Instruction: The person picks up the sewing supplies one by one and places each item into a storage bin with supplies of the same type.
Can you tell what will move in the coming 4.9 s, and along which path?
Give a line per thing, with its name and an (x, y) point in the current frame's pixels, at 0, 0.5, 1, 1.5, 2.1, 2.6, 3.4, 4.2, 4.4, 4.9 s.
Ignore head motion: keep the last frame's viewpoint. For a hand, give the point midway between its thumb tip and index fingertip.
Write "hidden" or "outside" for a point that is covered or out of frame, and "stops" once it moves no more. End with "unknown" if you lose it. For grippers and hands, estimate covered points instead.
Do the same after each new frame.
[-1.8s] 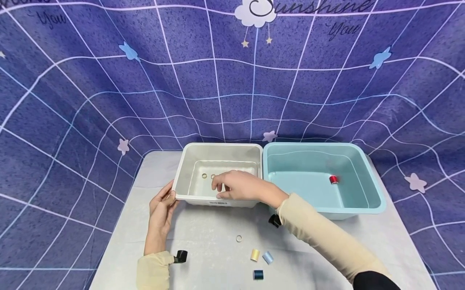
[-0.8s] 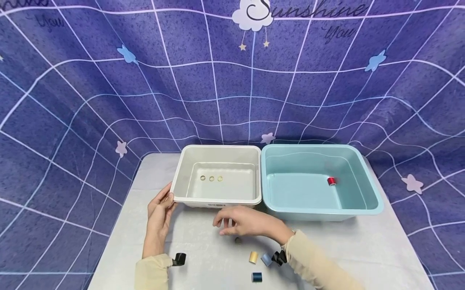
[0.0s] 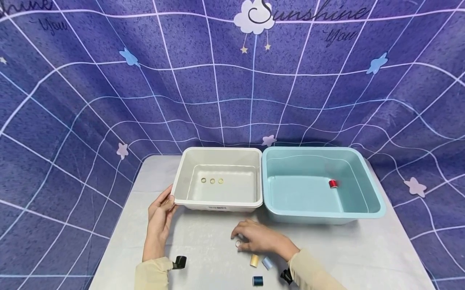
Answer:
small metal ring: (238, 244) (238, 244) (239, 244) (238, 244) (229, 237) (223, 231) (219, 206) (217, 182) (217, 179) (216, 166)
right hand: (230, 243) (231, 247) (231, 248) (229, 246) (222, 240) (215, 235) (209, 211) (209, 187) (209, 182) (209, 168)

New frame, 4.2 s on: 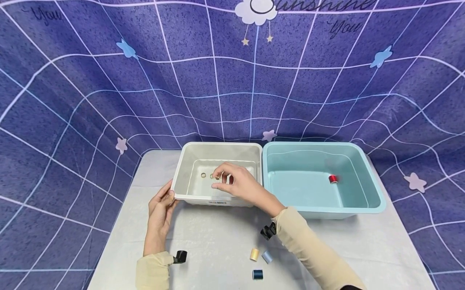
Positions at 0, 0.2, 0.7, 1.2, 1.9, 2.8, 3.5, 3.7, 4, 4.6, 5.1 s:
small metal ring: (217, 178) (217, 175) (216, 162) (214, 155) (217, 156) (222, 157) (223, 169) (224, 172) hidden hidden hidden
right hand: (209, 183) (209, 178) (208, 164) (207, 157) (210, 157) (215, 160) (221, 168) (221, 171) (224, 173) stops

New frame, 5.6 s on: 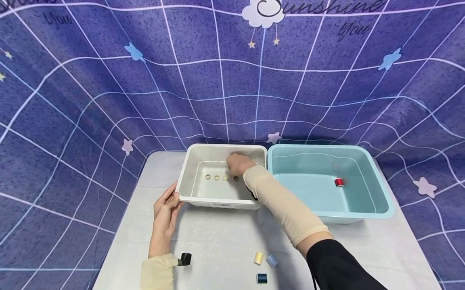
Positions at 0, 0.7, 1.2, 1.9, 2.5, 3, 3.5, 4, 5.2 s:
left hand: (174, 188) (173, 188) (173, 187) (173, 189) (172, 190) (171, 192) (172, 196) (175, 198) (220, 218)
right hand: (227, 173) (214, 167) (221, 169) (243, 174) (273, 179) (311, 180) (346, 183) (368, 188) (387, 199)

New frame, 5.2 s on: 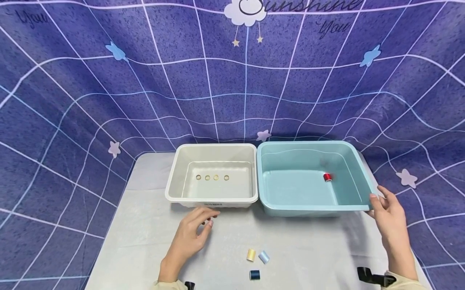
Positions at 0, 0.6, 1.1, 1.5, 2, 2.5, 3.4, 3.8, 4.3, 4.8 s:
dark blue thread spool: (254, 275) (254, 275) (254, 275) (254, 275) (254, 275) (256, 277) (257, 270) (257, 262) (262, 249) (270, 234)
left hand: (211, 217) (238, 241) (250, 262) (254, 270) (253, 272) (253, 279) (255, 270) (255, 263) (260, 251) (267, 235)
right hand: (371, 191) (362, 195) stops

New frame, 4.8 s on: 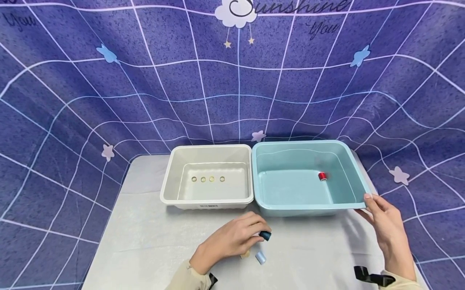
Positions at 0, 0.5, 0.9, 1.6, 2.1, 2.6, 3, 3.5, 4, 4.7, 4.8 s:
dark blue thread spool: (265, 234) (274, 208) (280, 186) (296, 163) (303, 158) (299, 165) hidden hidden hidden hidden hidden
left hand: (263, 236) (272, 210) (279, 189) (294, 163) (301, 158) (293, 165) (289, 170) (288, 171) (286, 171) (290, 166) (291, 165)

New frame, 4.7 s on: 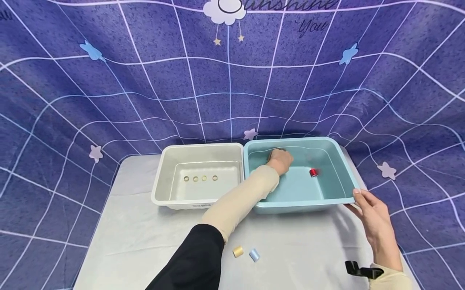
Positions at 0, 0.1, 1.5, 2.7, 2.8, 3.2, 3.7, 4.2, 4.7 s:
left hand: (282, 163) (283, 163) (305, 171) (307, 219) (306, 226) (292, 250) (275, 259) (264, 263) (260, 261)

